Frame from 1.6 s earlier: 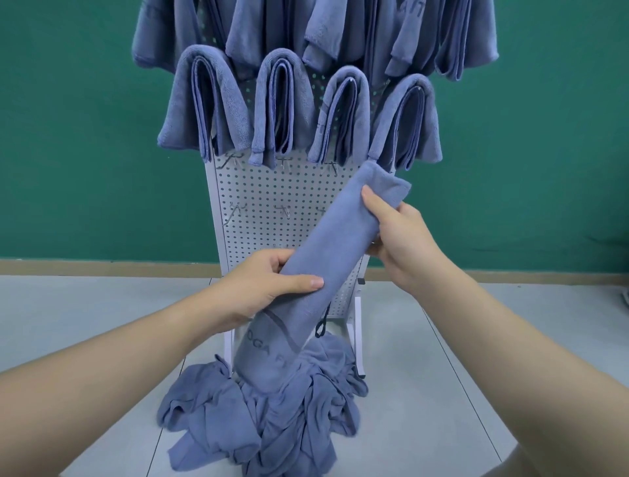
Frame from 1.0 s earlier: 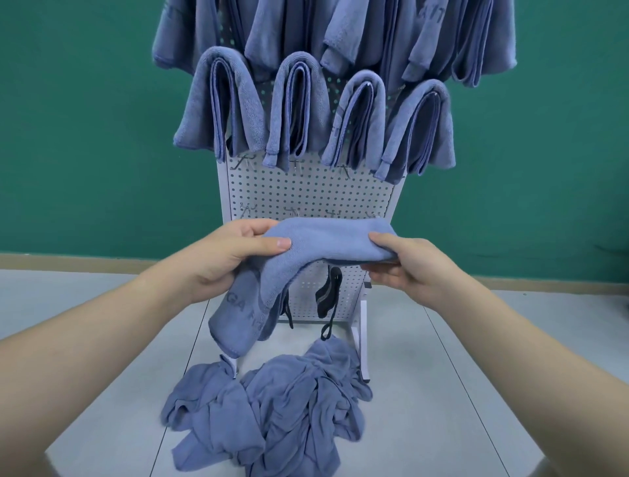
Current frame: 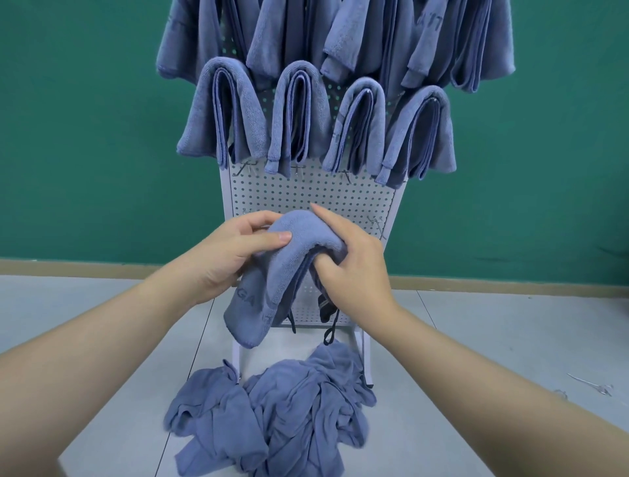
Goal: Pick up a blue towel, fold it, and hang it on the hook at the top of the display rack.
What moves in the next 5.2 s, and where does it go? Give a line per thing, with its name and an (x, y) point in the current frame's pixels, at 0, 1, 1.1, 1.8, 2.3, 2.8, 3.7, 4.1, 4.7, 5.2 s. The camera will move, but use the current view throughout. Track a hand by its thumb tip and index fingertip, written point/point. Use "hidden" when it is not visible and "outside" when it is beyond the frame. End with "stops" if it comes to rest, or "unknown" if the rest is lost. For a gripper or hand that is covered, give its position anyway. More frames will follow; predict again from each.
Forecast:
blue towel with printed lettering: (287, 258) (233, 221) (223, 215) (196, 161) (217, 173) (219, 187) (237, 202) stops
blue towel: (214, 420) (214, 420) (214, 420) (214, 420) (214, 420) (214, 420) (214, 420) (213, 419) (275, 356) (292, 276)
left hand: (293, 240)/(298, 233) (252, 232)/(269, 210) (241, 223)/(260, 200) (210, 172)/(220, 157) (225, 183)/(228, 190) (236, 217)/(232, 233) (228, 418)/(258, 395) (240, 428)/(253, 413) (270, 327)/(266, 330) (278, 267)/(265, 271)
right hand: (323, 253)/(313, 206) (281, 221)/(272, 226) (276, 215)/(262, 218) (246, 168)/(230, 149) (256, 179)/(248, 174) (254, 213)/(251, 219) (280, 365)/(279, 355) (278, 412)/(274, 401) (290, 338)/(293, 346) (347, 242)/(361, 259)

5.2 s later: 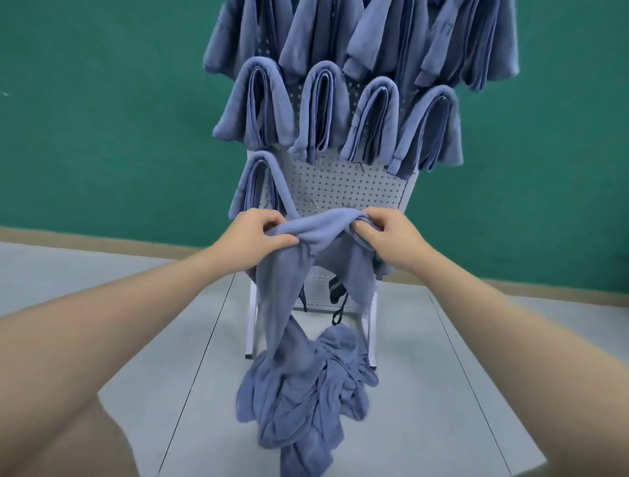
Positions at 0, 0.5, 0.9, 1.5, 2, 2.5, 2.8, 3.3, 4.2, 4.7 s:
blue towel: (307, 256) (305, 259) (330, 296) (312, 280) (321, 269) (318, 276) (301, 287) (305, 268) (321, 282) (333, 282)
left hand: (296, 239)/(285, 241) (296, 222)/(298, 217) (347, 266)/(348, 253) (317, 231)/(307, 243) (304, 268)/(296, 269) (308, 244)/(321, 244) (301, 226)/(316, 229) (301, 215)/(320, 220) (295, 232)/(292, 244) (289, 221)/(289, 240)
right hand: (358, 221)/(369, 236) (374, 220)/(376, 233) (343, 224)/(340, 235) (344, 253)/(342, 254) (392, 238)/(393, 239) (385, 254)/(388, 257) (348, 256)/(354, 249) (310, 271)/(321, 288) (366, 236)/(366, 242) (396, 233)/(405, 250)

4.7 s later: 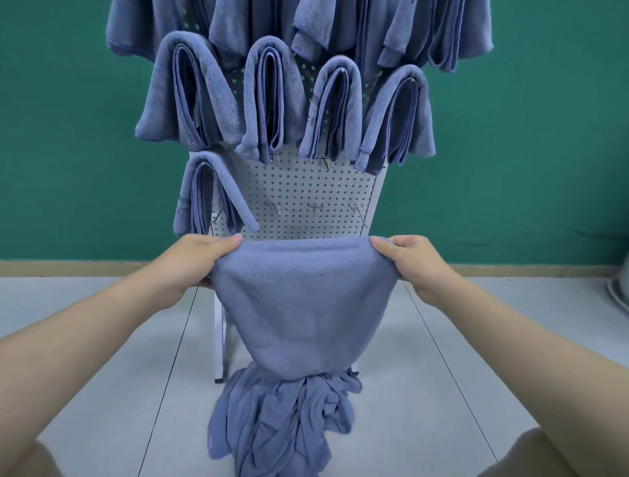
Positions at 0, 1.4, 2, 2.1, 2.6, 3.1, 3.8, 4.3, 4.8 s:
blue towel: (303, 300) (309, 309) (299, 302) (302, 306) (298, 300) (304, 298) (302, 292) (291, 272) (291, 267)
left hand: (244, 235)/(247, 258) (249, 260)/(258, 243) (250, 249)/(257, 232) (250, 263)/(258, 237) (233, 249)/(231, 250) (233, 228)/(240, 242) (231, 223)/(243, 234) (225, 218)/(234, 211) (224, 211)/(228, 202)
right hand: (369, 238)/(381, 256) (370, 255)/(366, 252) (369, 233)/(368, 250) (363, 246)/(363, 249) (376, 245)/(384, 258) (378, 231)/(371, 238) (380, 229)/(380, 243) (381, 229)/(376, 233) (392, 206)/(386, 220)

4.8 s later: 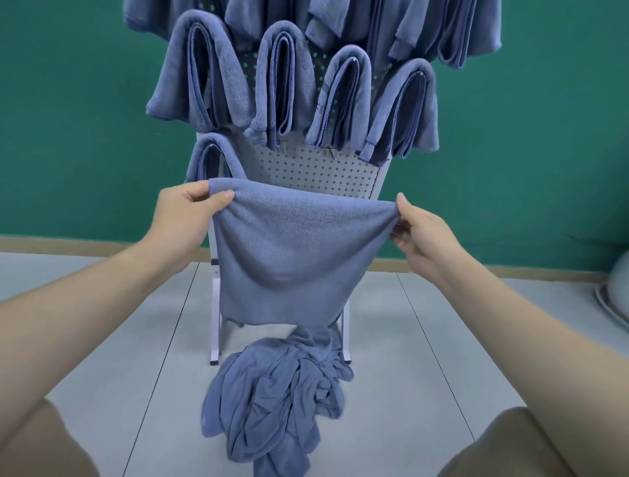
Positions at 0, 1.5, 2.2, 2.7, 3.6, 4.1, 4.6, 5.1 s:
blue towel: (293, 251) (307, 273) (287, 307) (289, 294) (291, 305) (290, 301) (293, 299) (306, 280)
left hand: (231, 192)/(235, 183) (223, 204)/(220, 214) (270, 225)/(257, 234) (296, 237)/(298, 237) (298, 239)/(314, 225) (311, 238)/(308, 217) (278, 243)/(257, 248) (283, 244)/(295, 234)
right hand: (394, 197)/(388, 210) (394, 224)/(391, 221) (325, 247)/(326, 253) (310, 237)/(305, 249) (316, 230)/(304, 244) (314, 217)/(318, 250) (340, 230)/(335, 255) (352, 206)/(355, 233)

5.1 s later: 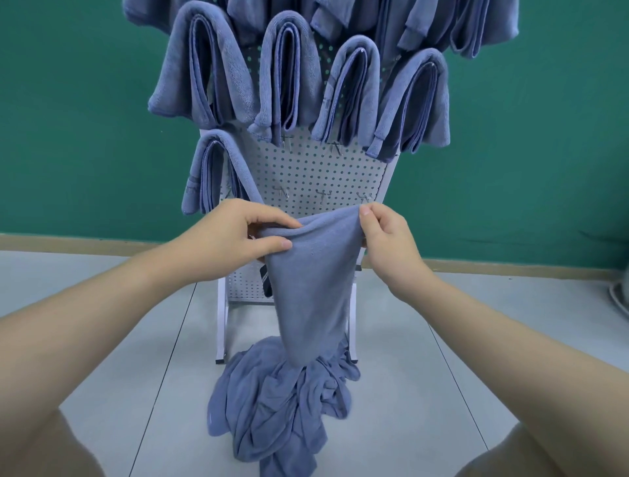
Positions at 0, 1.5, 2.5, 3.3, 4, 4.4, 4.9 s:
blue towel: (313, 280) (333, 267) (327, 282) (310, 251) (301, 233) stops
left hand: (288, 244)/(302, 233) (324, 258)/(324, 264) (304, 250)/(308, 254) (286, 193)/(273, 210) (270, 167)/(269, 184) (279, 186)/(283, 178) (277, 169)/(286, 172)
right hand: (360, 204)/(363, 232) (373, 178)/(370, 206) (352, 222)/(342, 233) (358, 198)/(350, 219) (358, 177)/(343, 202) (352, 184)/(339, 192) (341, 197)/(334, 186)

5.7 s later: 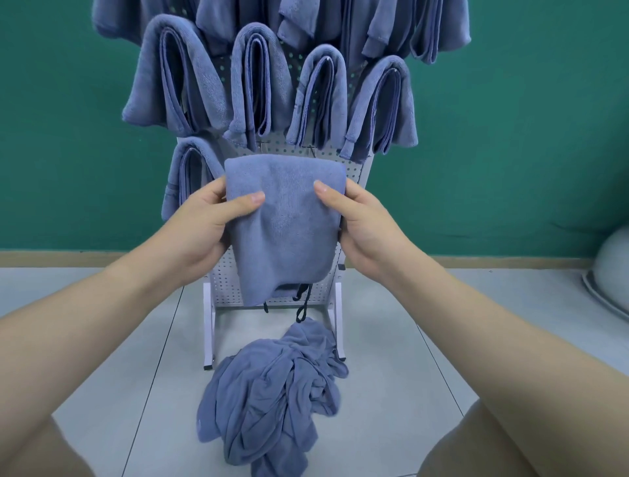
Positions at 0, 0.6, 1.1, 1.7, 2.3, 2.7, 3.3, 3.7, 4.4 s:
blue towel: (284, 224) (298, 241) (283, 245) (295, 238) (318, 234) (306, 240) (283, 242) (281, 216) (258, 168)
left hand: (259, 194)/(265, 176) (290, 245)/(290, 232) (286, 237)/(263, 215) (279, 235)/(271, 222) (317, 275)/(319, 211) (305, 235)/(304, 241) (290, 268)/(289, 252) (272, 230)/(263, 226) (213, 191)/(227, 151)
right hand: (316, 189)/(307, 186) (318, 193)/(330, 192) (298, 229)/(298, 218) (299, 220)/(307, 234) (303, 206)/(316, 225) (318, 193)/(312, 194) (290, 204)/(300, 215) (312, 191)/(310, 200) (290, 153)/(287, 163)

